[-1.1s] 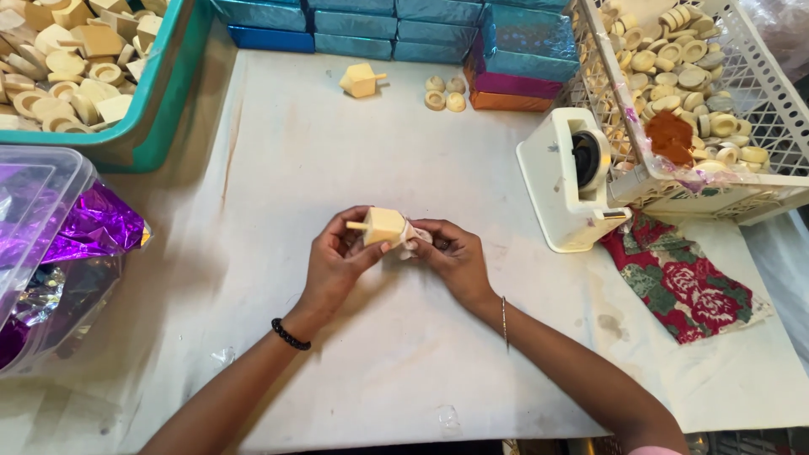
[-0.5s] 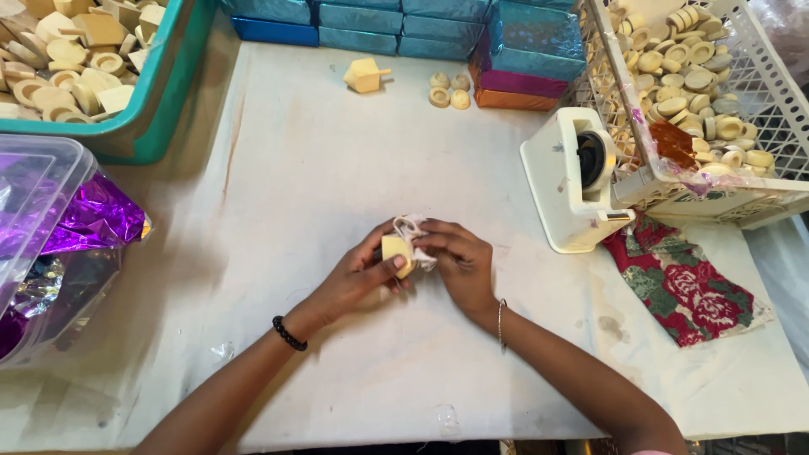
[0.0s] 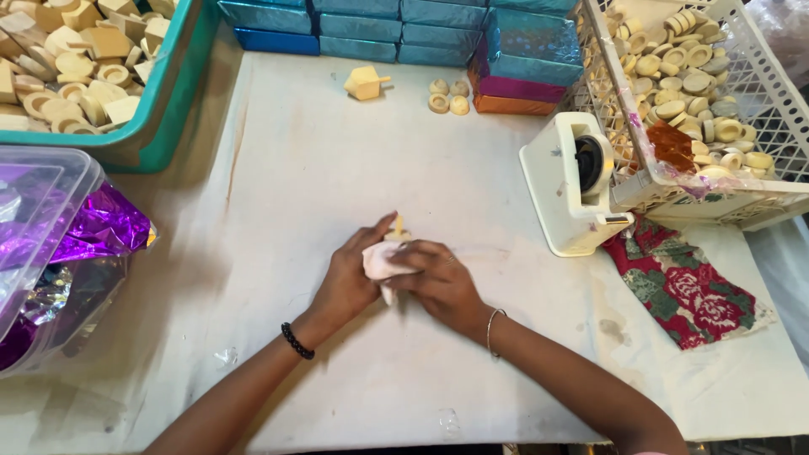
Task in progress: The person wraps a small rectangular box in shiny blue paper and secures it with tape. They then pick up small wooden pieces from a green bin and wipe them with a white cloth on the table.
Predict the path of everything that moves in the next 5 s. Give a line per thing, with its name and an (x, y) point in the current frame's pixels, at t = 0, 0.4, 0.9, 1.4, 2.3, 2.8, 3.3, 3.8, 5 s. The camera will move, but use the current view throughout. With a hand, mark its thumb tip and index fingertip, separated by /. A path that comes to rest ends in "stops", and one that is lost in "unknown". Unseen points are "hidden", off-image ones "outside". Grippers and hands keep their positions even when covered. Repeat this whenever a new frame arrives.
wooden spinning top: (397, 238) (399, 261) (381, 231) (379, 242) (400, 241) (399, 243) (399, 242) (402, 243) (399, 236)
small white cloth: (384, 263) (407, 229) (412, 229) (405, 239) (421, 230) (422, 229) stops
left hand: (395, 276)/(397, 216) (404, 282)/(392, 238) (369, 232)/(389, 237) (365, 234)/(383, 260) (395, 264)/(397, 234) (399, 258)/(398, 231) (386, 239)/(395, 225) (394, 265)/(402, 228) (393, 248)/(392, 221)
right hand: (410, 279)/(398, 273) (426, 256)/(413, 242) (423, 242)/(412, 226) (416, 251)/(409, 235) (430, 238)/(423, 227) (430, 238)/(424, 227) (432, 238)/(426, 226) (430, 239)/(421, 228) (434, 236)/(429, 227)

